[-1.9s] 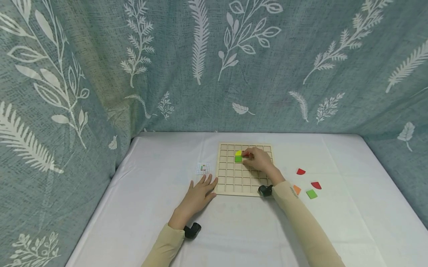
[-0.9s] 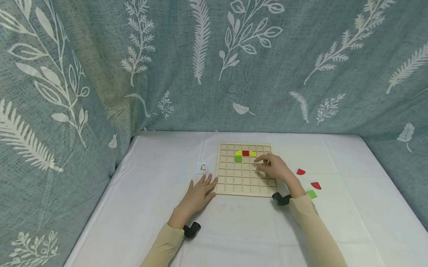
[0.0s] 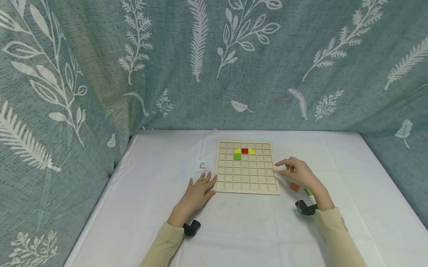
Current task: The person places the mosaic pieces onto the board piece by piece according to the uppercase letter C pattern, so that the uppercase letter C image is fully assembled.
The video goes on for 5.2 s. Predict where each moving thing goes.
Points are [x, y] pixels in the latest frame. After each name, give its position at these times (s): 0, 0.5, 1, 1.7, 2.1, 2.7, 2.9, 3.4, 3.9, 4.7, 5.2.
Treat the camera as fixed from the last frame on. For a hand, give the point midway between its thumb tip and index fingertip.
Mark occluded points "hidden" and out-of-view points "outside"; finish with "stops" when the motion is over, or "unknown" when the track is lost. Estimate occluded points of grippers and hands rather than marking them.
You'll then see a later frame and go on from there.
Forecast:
green square tile: [308, 192] [308, 192] [308, 192] [308, 192] [311, 191] [310, 191] [310, 190] [305, 184] [294, 183] [276, 178] [264, 175]
right hand: [267, 168] [278, 173] [288, 180] [301, 187] [302, 190] [301, 190] [300, 189] [297, 184] [285, 183] [268, 177] [255, 173]

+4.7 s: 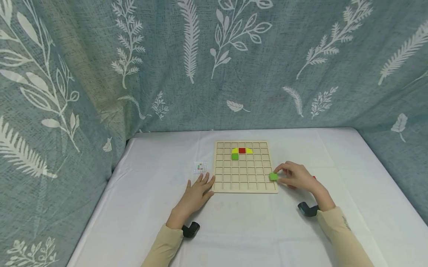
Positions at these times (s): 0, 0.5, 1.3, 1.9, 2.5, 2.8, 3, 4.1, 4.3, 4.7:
green square tile: [274, 177] [261, 174] [243, 166] [236, 163] stops
right hand: [266, 176] [253, 173] [235, 165] [229, 163] [228, 163] [228, 162] [228, 162] [240, 162] [243, 162] [253, 163]

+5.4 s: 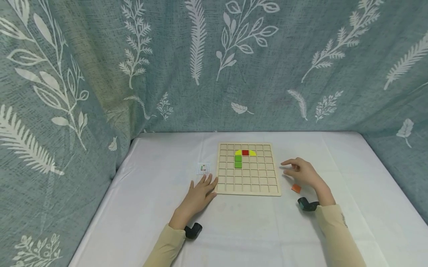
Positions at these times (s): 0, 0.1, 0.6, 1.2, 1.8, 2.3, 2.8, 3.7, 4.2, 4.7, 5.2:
red quarter-circle tile: [301, 170] [301, 170] [301, 170] [301, 170] [301, 169] [296, 168] [287, 168] [268, 171] [256, 171] [247, 171] [240, 171]
right hand: [273, 167] [275, 167] [285, 168] [290, 169] [292, 169] [287, 169] [279, 169] [260, 171] [248, 172] [239, 171] [232, 171]

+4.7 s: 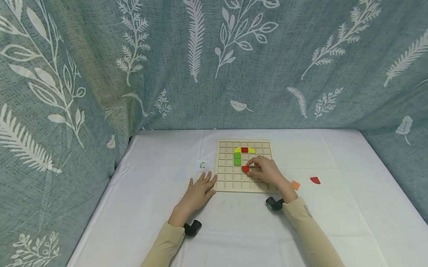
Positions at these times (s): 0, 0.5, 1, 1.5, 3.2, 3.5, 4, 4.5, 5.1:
right hand: [238, 169] [231, 168] [230, 168] [230, 168] [243, 169] [247, 170] [256, 172] [267, 177] [278, 182]

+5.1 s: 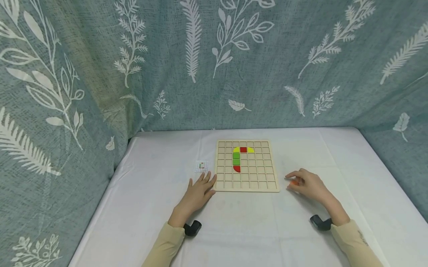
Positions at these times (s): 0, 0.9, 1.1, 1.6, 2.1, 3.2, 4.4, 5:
orange square tile: [294, 183] [295, 183] [294, 183] [290, 179] [282, 175] [261, 170] [245, 169] [245, 169]
right hand: [277, 181] [286, 183] [285, 182] [282, 178] [274, 174] [253, 169] [237, 167] [240, 169]

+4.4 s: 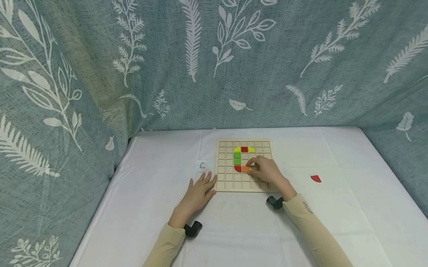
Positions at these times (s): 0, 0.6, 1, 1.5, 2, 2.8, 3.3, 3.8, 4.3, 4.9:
red quarter-circle tile: [316, 178] [316, 178] [316, 178] [316, 178] [316, 178] [316, 178] [316, 178] [315, 176] [313, 176] [301, 172]
right hand: [238, 168] [240, 169] [245, 170] [257, 173] [270, 173] [294, 172] [303, 177] [305, 176] [301, 175] [291, 172]

